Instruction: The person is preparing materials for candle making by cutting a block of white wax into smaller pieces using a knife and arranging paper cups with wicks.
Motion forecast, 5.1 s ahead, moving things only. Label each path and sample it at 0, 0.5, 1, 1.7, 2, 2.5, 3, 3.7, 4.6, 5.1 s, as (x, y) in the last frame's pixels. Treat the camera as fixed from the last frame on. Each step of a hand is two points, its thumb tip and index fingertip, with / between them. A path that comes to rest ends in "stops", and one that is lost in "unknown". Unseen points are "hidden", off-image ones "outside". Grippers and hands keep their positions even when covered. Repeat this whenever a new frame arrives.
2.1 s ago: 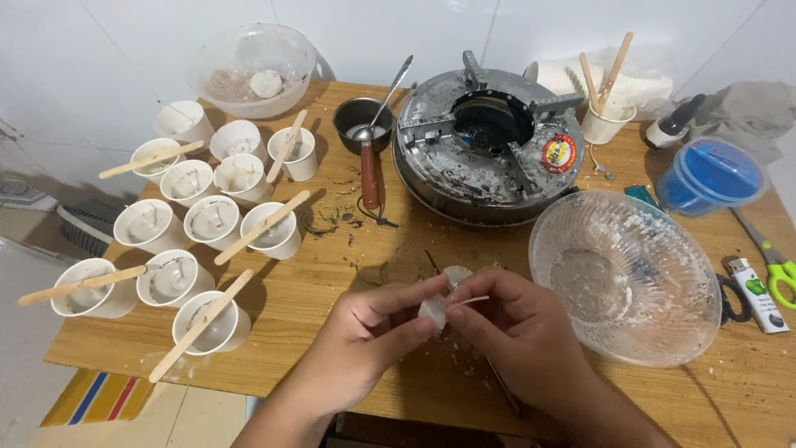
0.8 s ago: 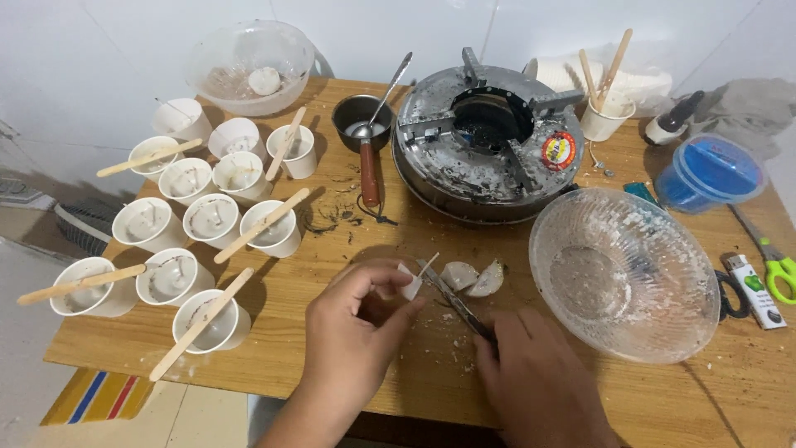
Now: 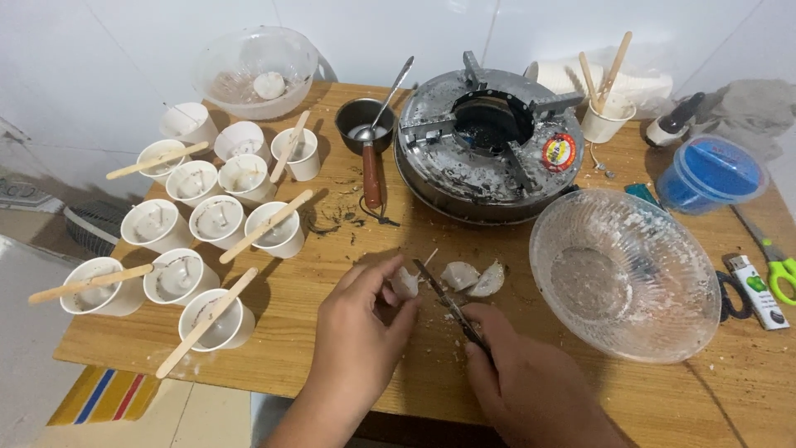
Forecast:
small white wax piece with wick: (404, 284) (379, 253) stops
black-handled knife: (463, 322) (489, 314) (509, 315) (577, 333) (561, 333) (577, 320) (726, 138) (661, 243) (641, 257) (612, 260)
white wax chunk: (459, 275) (459, 275) (459, 275) (448, 258) (443, 251) (477, 260) (572, 173) (542, 198) (581, 233) (557, 231)
clear ribbed plastic bowl with wax flecks: (622, 275) (622, 275) (622, 275) (622, 275) (622, 275) (622, 275) (626, 270) (558, 299) (564, 304) (564, 304)
left hand: (410, 303)/(403, 259) (379, 266)/(381, 242) (384, 267)/(364, 225) (459, 294)/(492, 265) (448, 261)/(458, 219) (469, 256)/(486, 233) (566, 173)/(579, 140) (545, 209)/(543, 171) (590, 250)/(578, 217) (554, 243)/(561, 204)
right hand: (472, 352)/(467, 310) (496, 340)/(492, 308) (512, 338)/(512, 310) (582, 358)/(583, 329) (571, 361)/(564, 327) (582, 352)/(574, 331) (668, 158)/(687, 170) (644, 267)/(623, 243) (650, 267)/(599, 211) (608, 267)/(592, 213)

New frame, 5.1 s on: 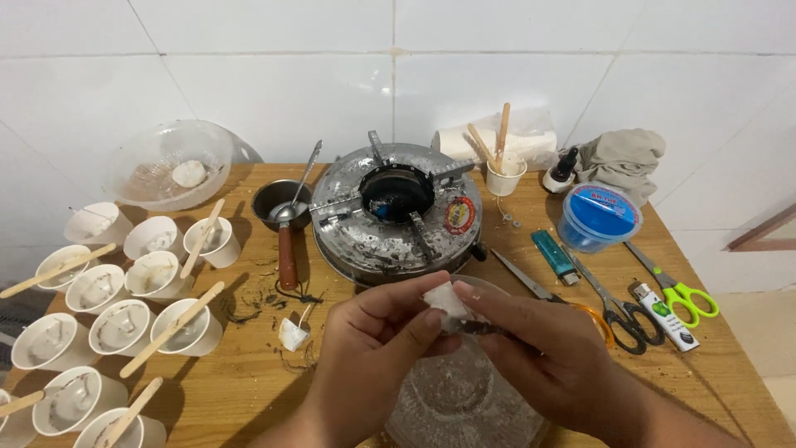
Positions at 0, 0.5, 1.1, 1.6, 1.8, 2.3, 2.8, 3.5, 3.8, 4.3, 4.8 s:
black-handled knife: (490, 329) (475, 326) (474, 324) (474, 321) (474, 321) (480, 312) (503, 328) (502, 321) (499, 321) (498, 318) (493, 324)
left hand: (439, 319)/(446, 277) (441, 320)/(447, 282) (440, 317)/(443, 279) (438, 314)/(439, 276) (436, 315)/(440, 276) (439, 319)/(436, 279) (426, 304)/(427, 270) (449, 319)/(452, 282) (432, 304)/(448, 269) (437, 315)/(447, 277) (444, 327)/(441, 286)
right hand: (489, 336)/(466, 287) (488, 338)/(462, 292) (485, 334)/(459, 286) (486, 333)/(459, 285) (485, 334)/(459, 284) (490, 325)/(460, 280) (499, 337)/(497, 248) (499, 330)/(484, 263) (497, 332)/(470, 280) (493, 330)/(470, 276) (487, 335)/(469, 274)

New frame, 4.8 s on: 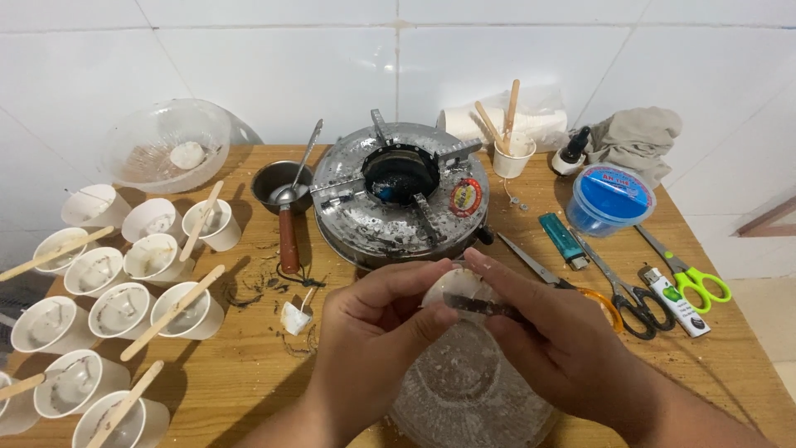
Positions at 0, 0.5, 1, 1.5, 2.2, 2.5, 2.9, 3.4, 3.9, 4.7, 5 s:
black-handled knife: (500, 310) (500, 305) (490, 299) (499, 312) (484, 291) (500, 315) (489, 304) (487, 300) (482, 291) (490, 316) (511, 315)
white wax chunk: (453, 291) (454, 292) (454, 294) (453, 292) (452, 295) (451, 292) (450, 293) (452, 293) (453, 296) (431, 265) (442, 273)
left hand: (450, 312)/(446, 271) (454, 316)/(446, 273) (458, 318)/(456, 271) (452, 315)/(451, 270) (456, 317)/(455, 274) (451, 315)/(452, 270) (454, 314)/(452, 268) (453, 312)/(452, 271) (457, 318)/(453, 275) (407, 273)/(415, 239) (431, 291)/(428, 239)
right hand: (494, 321)/(476, 258) (495, 316)/(473, 260) (497, 316)/(475, 264) (494, 323)/(474, 259) (501, 313)/(474, 269) (498, 326)/(473, 261) (495, 319)/(472, 260) (498, 316)/(478, 264) (503, 312)/(475, 270) (495, 329)/(468, 278) (512, 322)/(492, 249)

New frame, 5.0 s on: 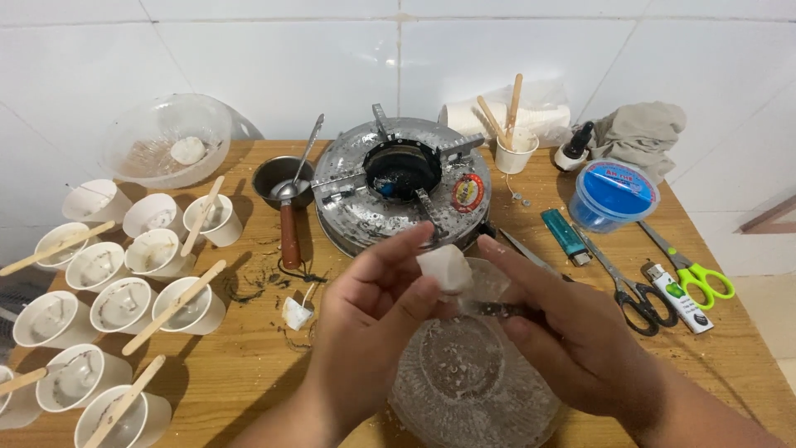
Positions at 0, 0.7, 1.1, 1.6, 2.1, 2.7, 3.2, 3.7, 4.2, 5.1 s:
black-handled knife: (514, 311) (504, 324) (504, 320) (504, 313) (506, 308) (505, 320) (507, 306) stops
white wax chunk: (444, 269) (470, 297) (469, 295) (472, 298) (474, 299) (472, 295) (475, 301) (476, 298) (474, 304) (475, 305)
left hand: (432, 287)/(430, 234) (460, 315)/(460, 270) (461, 314)/(462, 270) (466, 323)/(463, 278) (469, 321)/(464, 280) (463, 315)/(462, 275) (471, 324)/(463, 282) (471, 327)/(461, 281) (471, 327)/(465, 289) (471, 325)/(467, 288)
right hand: (514, 318)/(494, 245) (504, 332)/(477, 255) (502, 330)/(474, 258) (507, 323)/(474, 261) (507, 319)/(476, 263) (507, 330)/(476, 258) (508, 319)/(479, 266) (508, 322)/(478, 261) (509, 316)/(477, 268) (507, 319)/(476, 268)

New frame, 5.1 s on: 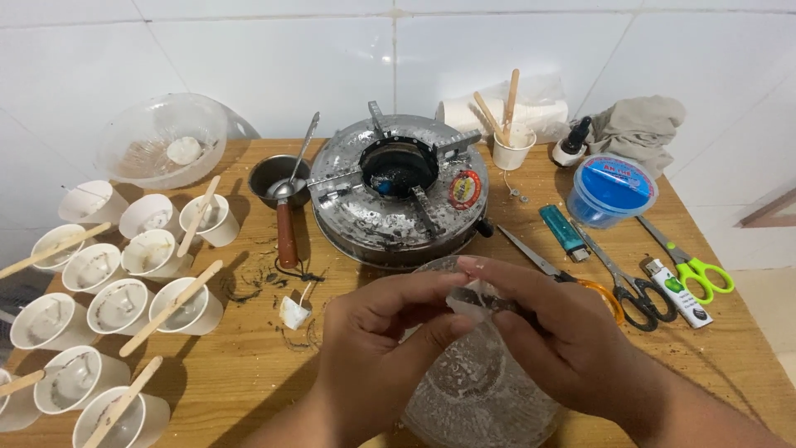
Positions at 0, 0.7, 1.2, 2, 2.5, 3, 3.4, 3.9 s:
white wax chunk: (469, 301) (466, 295) (471, 302) (451, 276) stops
left hand: (465, 321)/(460, 284) (458, 316)/(452, 276) (468, 323)/(462, 284) (430, 290)/(432, 249) (437, 292)/(438, 238) (438, 295)/(432, 233) (434, 291)/(435, 237) (438, 291)/(439, 239)
right hand: (501, 314)/(470, 264) (496, 326)/(465, 255) (502, 316)/(471, 264) (505, 324)/(472, 259) (502, 326)/(478, 247) (496, 324)/(473, 251) stops

